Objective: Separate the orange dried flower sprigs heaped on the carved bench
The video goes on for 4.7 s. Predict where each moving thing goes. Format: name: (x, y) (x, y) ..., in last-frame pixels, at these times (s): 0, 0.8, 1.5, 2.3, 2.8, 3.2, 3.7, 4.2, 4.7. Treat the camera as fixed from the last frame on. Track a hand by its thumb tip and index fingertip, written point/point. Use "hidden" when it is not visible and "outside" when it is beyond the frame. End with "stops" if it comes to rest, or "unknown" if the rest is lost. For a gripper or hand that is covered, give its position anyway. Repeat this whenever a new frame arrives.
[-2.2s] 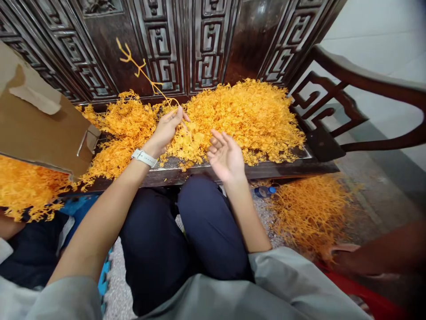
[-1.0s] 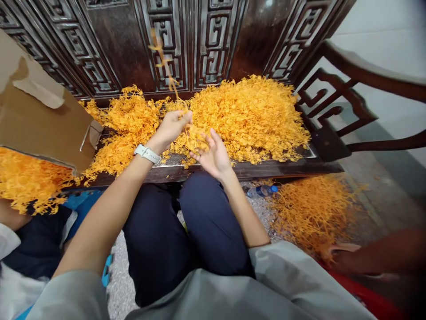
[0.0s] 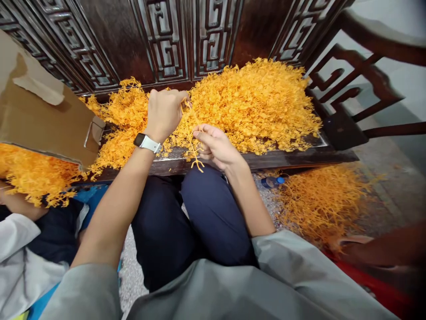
long-stemmed orange dried flower sprig: (192, 124) (172, 108) (172, 97) (170, 118) (173, 117) (158, 111) (169, 121) (169, 117) (163, 106)
left hand: (183, 106)/(190, 106) (170, 82)/(174, 93) (166, 85)/(170, 94) (185, 117)/(176, 124) (187, 114)/(184, 121) (164, 107)/(160, 116) (180, 118)/(172, 125) (181, 114)/(174, 121) (174, 101)/(164, 115)
right hand: (192, 132)/(199, 132) (182, 127)/(206, 139) (222, 129)/(222, 150) (208, 117)/(200, 120) (214, 127)/(207, 133) (250, 140)/(228, 148) (211, 124)/(201, 126) (202, 136)/(199, 145) (223, 123)/(220, 131)

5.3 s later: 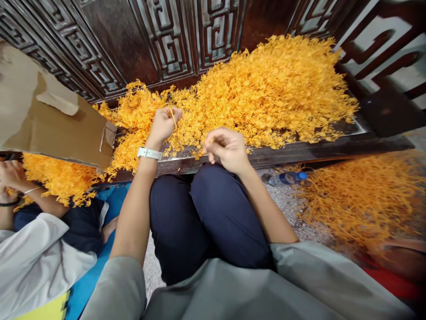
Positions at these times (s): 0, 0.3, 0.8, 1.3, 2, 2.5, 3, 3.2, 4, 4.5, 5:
long-stemmed orange dried flower sprig: (173, 116) (164, 112) (189, 126) (169, 111) (187, 129) (175, 117) (178, 114) (173, 113) (189, 121) (164, 106) (168, 109)
left hand: (181, 106)/(174, 118) (178, 108)/(175, 119) (204, 130)/(200, 132) (184, 110)/(178, 117) (201, 133)/(202, 129) (182, 111)/(183, 115) (193, 106)/(189, 117) (183, 103)/(180, 115) (205, 114)/(199, 121) (170, 99)/(170, 109) (180, 107)/(179, 111)
right hand: (208, 147)/(211, 150) (228, 127)/(228, 134) (210, 127)/(208, 130) (226, 165)/(227, 175) (205, 130)/(202, 132) (216, 131)/(211, 136) (204, 133)/(206, 141) (205, 144)/(209, 151) (202, 133)/(203, 140) (214, 164)/(213, 167) (207, 130)/(209, 127)

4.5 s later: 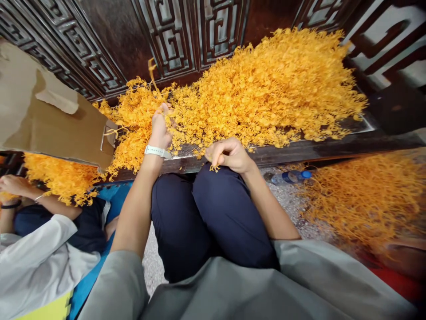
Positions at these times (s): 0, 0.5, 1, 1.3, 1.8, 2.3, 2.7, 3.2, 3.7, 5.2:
long-stemmed orange dried flower sprig: (164, 103) (168, 106) (172, 103) (166, 111) (172, 107) (167, 106) (185, 118) (173, 111) (196, 119) (202, 126)
left hand: (171, 96)/(171, 106) (181, 104)/(179, 108) (183, 108)/(183, 107) (169, 112)/(167, 112) (194, 113)/(191, 114) (188, 111)/(187, 114) (191, 113)/(189, 115) (188, 102)/(184, 108) (210, 113)/(204, 119) (209, 113)/(208, 123)
right hand: (218, 163)/(216, 166) (210, 128)/(211, 125) (203, 139)/(202, 142) (226, 124)/(217, 123) (214, 122)/(213, 128) (217, 120)/(219, 121) (205, 138)/(206, 144) (228, 126)/(231, 115) (206, 129)/(211, 141) (211, 123)/(206, 122)

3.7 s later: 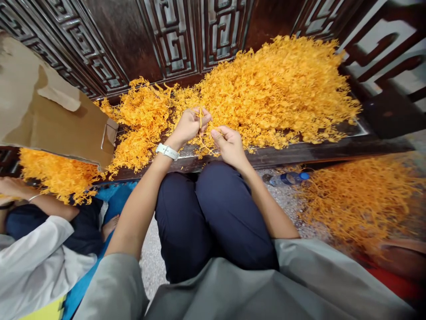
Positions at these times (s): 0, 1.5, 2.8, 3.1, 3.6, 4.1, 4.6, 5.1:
long-stemmed orange dried flower sprig: (201, 119) (206, 126) hidden hidden hidden hidden hidden hidden
tangled bunch of orange dried flowers: (142, 120) (142, 120) (142, 120) (142, 120) (142, 120) (135, 127) (142, 124) (139, 80)
right hand: (212, 129)/(214, 141) (216, 123)/(210, 122) (252, 115)/(238, 127) (217, 113)/(215, 120) (158, 152)/(161, 147) (155, 127)/(158, 130) (147, 82)/(153, 87) outside

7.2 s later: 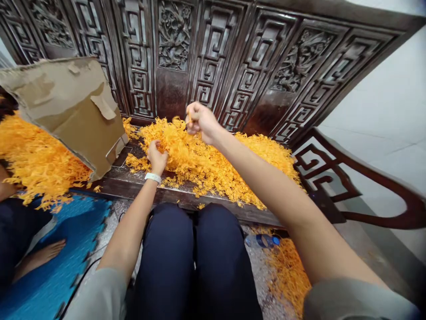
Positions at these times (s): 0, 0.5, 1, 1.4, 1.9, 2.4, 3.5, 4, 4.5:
tangled bunch of orange dried flowers: (170, 147) (149, 144) stops
small orange dried flower sprig: hidden (232, 98) (264, 98) (249, 127) (230, 132) (228, 151) (225, 158) (238, 173) (232, 166)
left hand: (165, 151)/(159, 143) (133, 148)/(128, 140) (186, 129)/(184, 133) (269, 128)/(266, 145) (235, 136)/(233, 149) (232, 148)/(229, 164) (228, 159)/(222, 167) (232, 177)/(223, 182) (225, 165)/(219, 171)
right hand: (188, 109)/(191, 111) (252, 69)/(258, 77) (328, 60)/(304, 82) (276, 142)/(270, 143) (245, 169)/(266, 153) (242, 160)/(240, 164) (233, 148)/(222, 154) (263, 131)/(258, 146) unknown

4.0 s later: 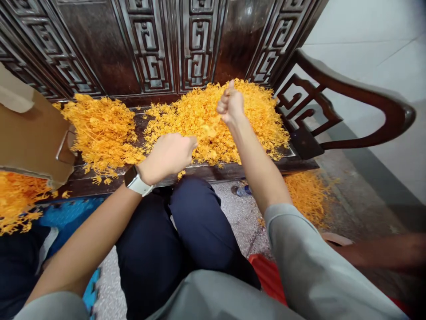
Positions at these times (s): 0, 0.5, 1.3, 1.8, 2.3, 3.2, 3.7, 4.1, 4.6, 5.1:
small orange dried flower sprig: (202, 138) (195, 132) (206, 141) (208, 135) (203, 141) (188, 134) (195, 137) (187, 136) (189, 141) (180, 148)
left hand: (195, 145)/(189, 153) (186, 133)/(183, 142) (194, 147)/(192, 150) (193, 142)/(192, 144) (193, 143)/(190, 147) (178, 134)/(173, 142) (185, 138)/(181, 147) (179, 131)/(176, 140) (182, 141)/(173, 149) (179, 132)/(170, 139)

